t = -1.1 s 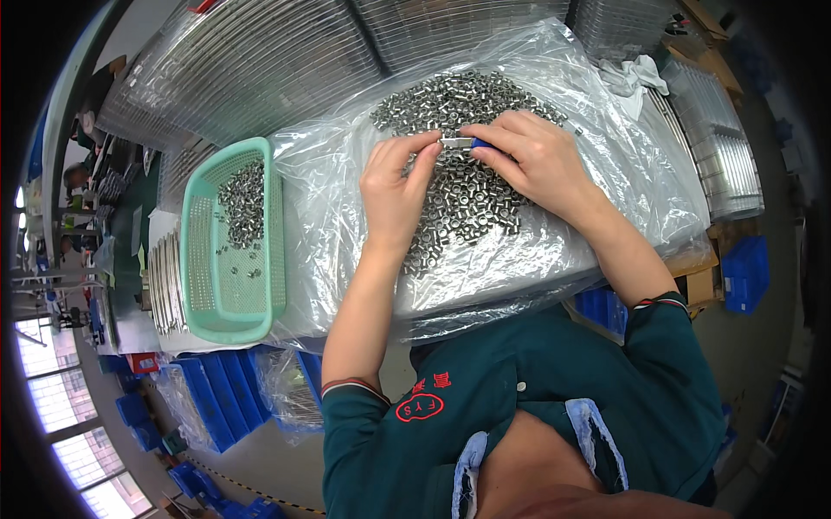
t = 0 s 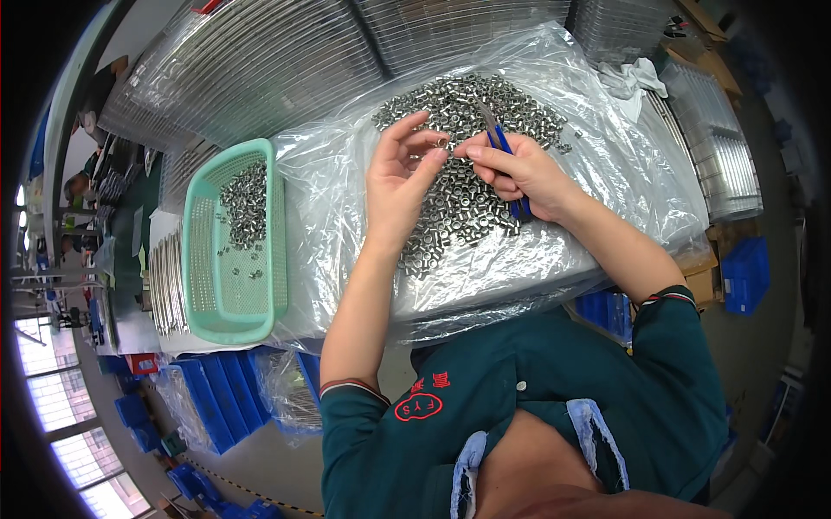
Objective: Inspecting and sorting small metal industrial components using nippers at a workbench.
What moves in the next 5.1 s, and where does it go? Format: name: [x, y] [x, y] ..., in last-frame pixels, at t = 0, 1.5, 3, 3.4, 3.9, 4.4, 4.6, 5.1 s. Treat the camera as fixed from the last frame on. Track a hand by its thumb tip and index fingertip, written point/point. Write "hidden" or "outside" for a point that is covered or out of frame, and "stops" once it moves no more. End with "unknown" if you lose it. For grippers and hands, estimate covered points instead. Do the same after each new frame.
small metal ring part: [448, 147] [298, 134] hidden hidden hidden hidden hidden hidden
small metal ring part: hidden hidden [420, 139] [466, 150] stops
left hand: [444, 152]/[425, 115] [302, 140]/[317, 122] [427, 149]/[422, 130] [460, 156]/[447, 119] [464, 160]/[458, 143] [468, 162]/[461, 145] [464, 160]/[460, 143] [458, 160]/[457, 141]
right hand: [475, 147]/[460, 155] [479, 140]/[461, 154] [476, 140]/[458, 151] [473, 145]/[474, 158] [472, 146]/[470, 161] [475, 142]/[477, 161] [475, 142]/[480, 160] [473, 146]/[473, 156]

